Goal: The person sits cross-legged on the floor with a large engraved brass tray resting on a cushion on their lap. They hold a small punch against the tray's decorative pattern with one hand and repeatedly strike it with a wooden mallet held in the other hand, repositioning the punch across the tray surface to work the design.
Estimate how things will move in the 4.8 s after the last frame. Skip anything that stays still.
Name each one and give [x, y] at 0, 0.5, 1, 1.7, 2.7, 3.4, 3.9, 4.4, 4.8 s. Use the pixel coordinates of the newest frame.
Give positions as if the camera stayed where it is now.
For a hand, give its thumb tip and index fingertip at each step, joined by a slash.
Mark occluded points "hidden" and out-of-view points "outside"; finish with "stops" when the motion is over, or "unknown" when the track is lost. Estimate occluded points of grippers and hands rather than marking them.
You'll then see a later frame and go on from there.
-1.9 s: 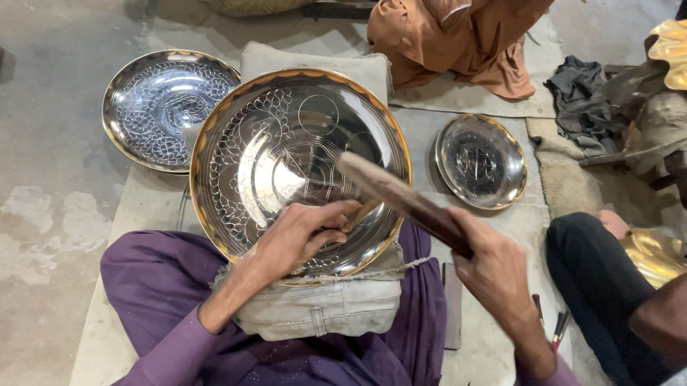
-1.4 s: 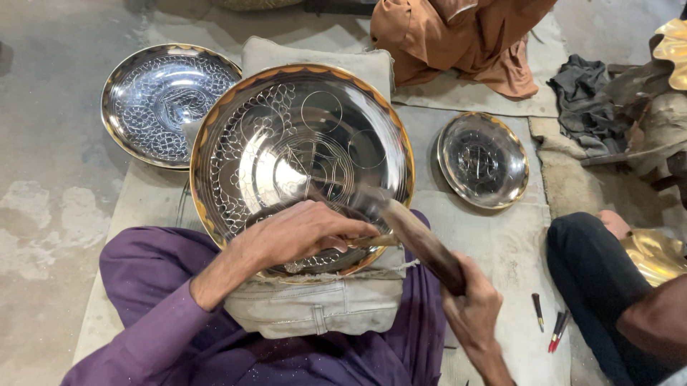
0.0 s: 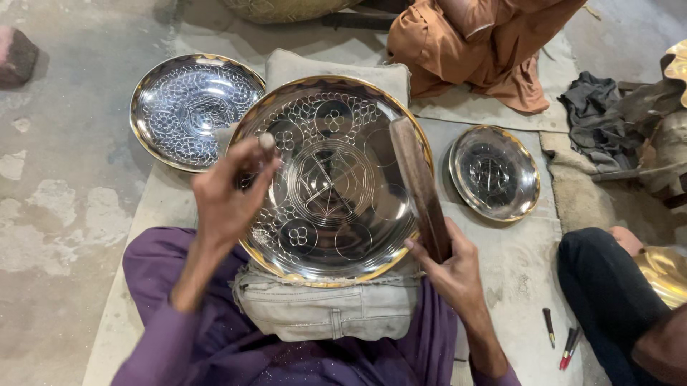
small engraving punch: [258, 158] [333, 214] [344, 222] [348, 223] [350, 230] [355, 237] [355, 236] [346, 230] [329, 223]
long wooden mallet: [421, 191] [512, 215] [417, 192] [400, 208] [411, 209] [436, 210] [440, 208] [433, 191] [392, 192]
left hand: [279, 159]/[265, 132] [337, 247]/[329, 199] [336, 248]/[346, 208] [337, 250]/[346, 211] [337, 258]/[349, 217] [338, 261]/[354, 220] [338, 263]/[353, 218] [335, 257]/[344, 217] [330, 252]/[325, 213]
right hand: [409, 243]/[420, 226] [415, 269]/[429, 257] [434, 252]/[449, 203] [449, 252]/[439, 196] [454, 259]/[445, 206] [457, 274]/[455, 219] [458, 269]/[462, 215] [454, 255]/[443, 202] [439, 222]/[410, 173]

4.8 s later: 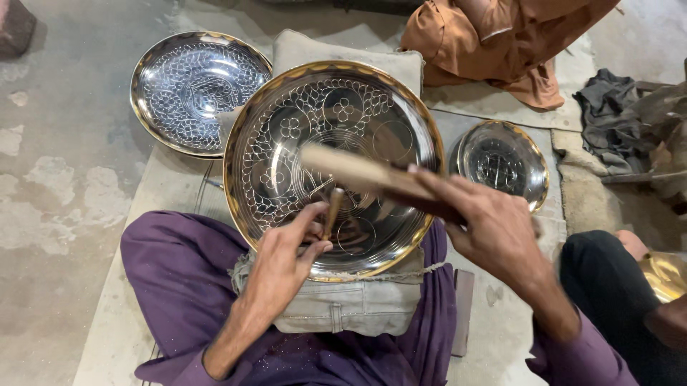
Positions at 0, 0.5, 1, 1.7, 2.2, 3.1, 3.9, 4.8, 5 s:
small engraving punch: [332, 214] [315, 214] [331, 209] [332, 213] [330, 213] [326, 213] [358, 226] [324, 202] [332, 209]
long wooden mallet: [397, 186] [378, 172] [402, 172] [396, 178] [392, 131] [397, 179] [454, 212] [554, 279] [488, 209]
left hand: [332, 244]/[328, 204] [328, 246]/[313, 210] [331, 239]/[325, 198] [333, 243]/[329, 204] [330, 241]/[327, 201] [333, 243]/[321, 204] [343, 253]/[355, 215] [326, 238]/[322, 190] [328, 240]/[329, 201]
right hand: [444, 218]/[417, 167] [427, 201]/[397, 152] [450, 214]/[429, 157] [445, 201]/[410, 153] [447, 197]/[428, 134] [436, 205]/[408, 158] [451, 269]/[456, 222] [441, 287]/[470, 259] [420, 274]/[430, 242]

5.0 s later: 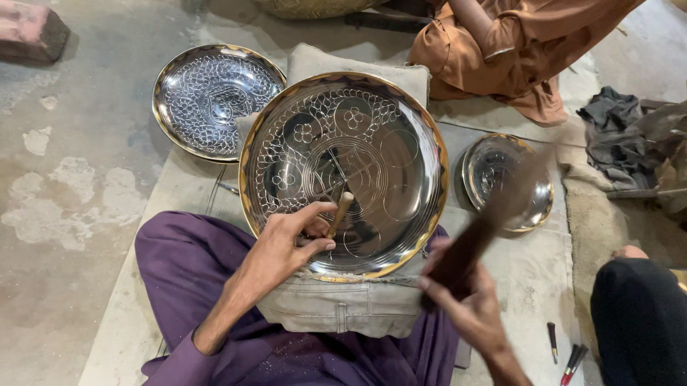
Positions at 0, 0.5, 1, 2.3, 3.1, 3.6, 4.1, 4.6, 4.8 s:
small engraving punch: [339, 216] [353, 224] [348, 219] [309, 215] [316, 219] [327, 220] [363, 243] [363, 235] [366, 234]
long wooden mallet: [492, 220] [438, 190] [424, 169] [378, 170] [380, 174] [409, 194] [454, 237] [430, 270] [437, 264]
left hand: [334, 246]/[337, 207] [338, 250]/[352, 212] [337, 244]/[344, 208] [326, 240]/[303, 205] [328, 246]/[309, 209] [336, 249]/[326, 211] [341, 259]/[369, 227] [339, 254]/[368, 225] [344, 253]/[368, 222]
right hand: [424, 283]/[434, 251] [452, 247]/[462, 198] [449, 232]/[445, 186] [440, 196]/[400, 148] [435, 188]/[395, 152] [460, 219]/[425, 169] [456, 293]/[470, 256] [449, 321]/[460, 283] [451, 320]/[464, 279]

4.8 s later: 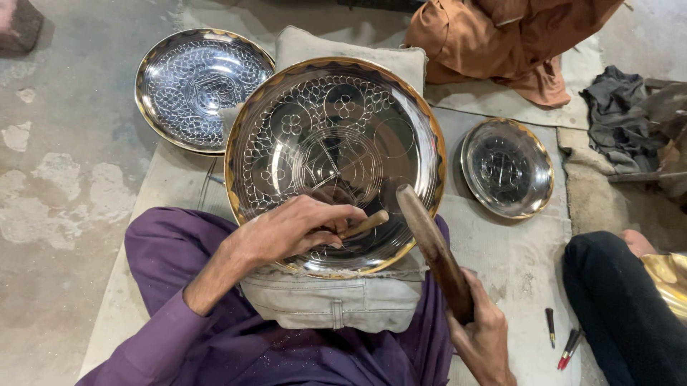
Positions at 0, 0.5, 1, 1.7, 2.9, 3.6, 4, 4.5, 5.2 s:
small engraving punch: [363, 225] [369, 239] [364, 227] [328, 209] [308, 211] [308, 209] [323, 207] [332, 210] [323, 203]
long wooden mallet: [436, 253] [471, 260] [480, 212] [391, 118] [349, 155] [346, 168] [357, 134] [396, 145] [415, 188]
left hand: [341, 244]/[365, 213] [340, 249]/[370, 227] [335, 240]/[360, 210] [329, 236]/[321, 199] [325, 232]/[304, 203] [326, 232]/[303, 203] [331, 233]/[316, 197] [333, 239]/[330, 199] [331, 233]/[328, 193]
right hand: [451, 308]/[464, 267] [447, 294]/[465, 265] [450, 272]/[460, 239] [431, 192]/[440, 128] [417, 193]/[381, 131] [419, 177]/[371, 135] [423, 189]/[400, 133] [448, 215]/[434, 166] [465, 231]/[458, 185]

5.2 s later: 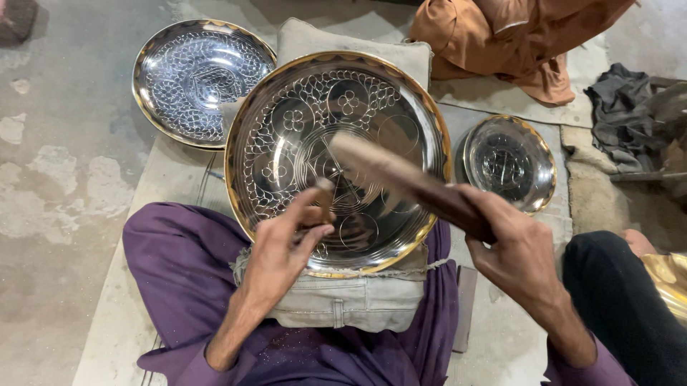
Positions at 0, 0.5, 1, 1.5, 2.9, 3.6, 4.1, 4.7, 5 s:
small engraving punch: [324, 199] [329, 212] [328, 212] [343, 212] [377, 248] [371, 245] [364, 230] [347, 204] [327, 208]
long wooden mallet: [416, 186] [395, 178] [371, 163] [392, 165] [452, 253] [427, 257] [424, 236] [438, 230] [429, 184]
left hand: [331, 230]/[329, 189] [338, 240]/[325, 202] [341, 242]/[323, 200] [347, 245]/[341, 202] [349, 261]/[382, 234] [348, 258]/[379, 234] [346, 251]/[364, 213] [338, 237]/[345, 197] [334, 235]/[322, 198]
right hand: [467, 229]/[460, 183] [445, 218]/[426, 167] [434, 197]/[407, 149] [447, 211]/[430, 161] [454, 298]/[474, 268] [440, 303]/[454, 269] [448, 286]/[458, 241] [460, 278]/[467, 232] [458, 244]/[468, 190]

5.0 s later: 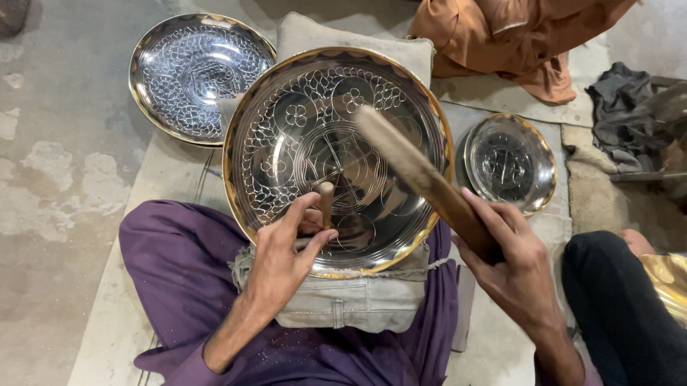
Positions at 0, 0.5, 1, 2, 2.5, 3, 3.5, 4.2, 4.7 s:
small engraving punch: [326, 207] [320, 208] [334, 210] [373, 235] [373, 251] [370, 241] [354, 221] [350, 221] [343, 215]
long wooden mallet: [429, 183] [365, 156] [369, 156] [454, 240] [429, 263] [432, 245] [423, 220] [420, 218] [410, 208]
left hand: [334, 234]/[322, 196] [330, 234]/[315, 198] [338, 241]/[331, 197] [348, 252]/[376, 221] [349, 257]/[381, 240] [338, 252]/[373, 225] [336, 246]/[349, 206] [337, 244]/[349, 206] [337, 240]/[342, 203]
right hand: [458, 244]/[469, 190] [427, 189]/[404, 135] [433, 203]/[417, 147] [470, 285]/[483, 247] [450, 299]/[465, 268] [459, 286]/[466, 258] [465, 263]/[463, 221] [469, 258]/[472, 204] [461, 250]/[453, 195]

